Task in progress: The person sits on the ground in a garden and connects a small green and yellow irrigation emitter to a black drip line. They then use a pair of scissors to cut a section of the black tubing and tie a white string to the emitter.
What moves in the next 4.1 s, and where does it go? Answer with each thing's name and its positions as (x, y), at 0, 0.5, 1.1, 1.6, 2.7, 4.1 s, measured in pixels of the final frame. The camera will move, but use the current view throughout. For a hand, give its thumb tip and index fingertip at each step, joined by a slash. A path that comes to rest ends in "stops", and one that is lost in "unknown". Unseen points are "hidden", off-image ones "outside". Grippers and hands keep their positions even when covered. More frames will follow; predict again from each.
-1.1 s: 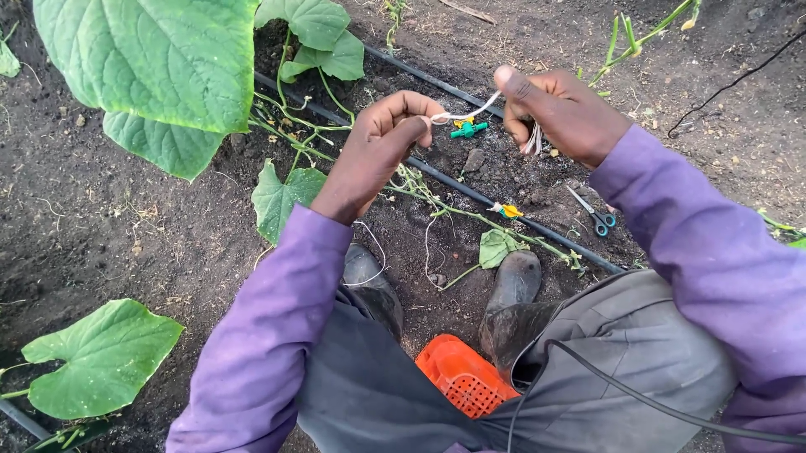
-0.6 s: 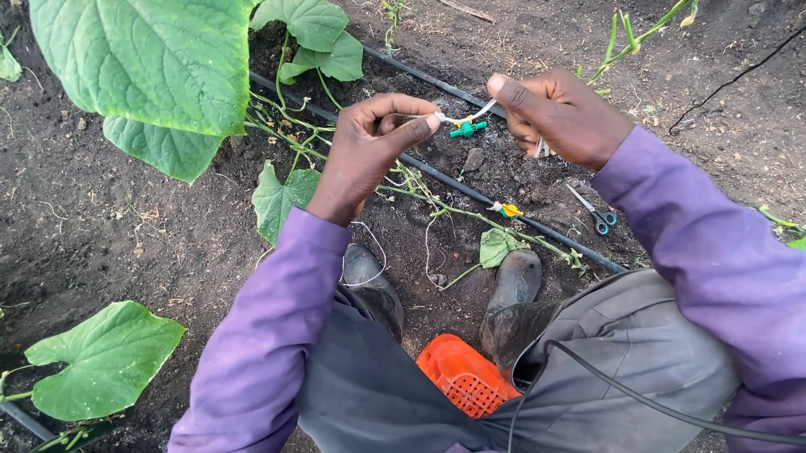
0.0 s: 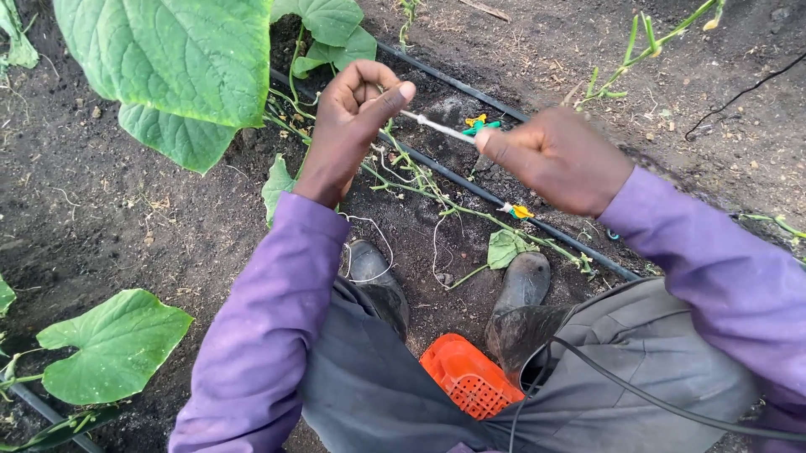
white string: (443, 128) (403, 160) (428, 145) (429, 185) (487, 126) (563, 211)
left hand: (409, 87)/(394, 92) (363, 79)/(356, 82) (380, 91)/(365, 95) (438, 98)/(417, 106) (455, 114)/(428, 126) (541, 211)/(549, 203)
right hand: (477, 146)/(542, 180) (423, 202)/(479, 232) (478, 155)/(529, 190) (448, 177)/(454, 172) (524, 122)/(522, 141) (569, 212)/(561, 211)

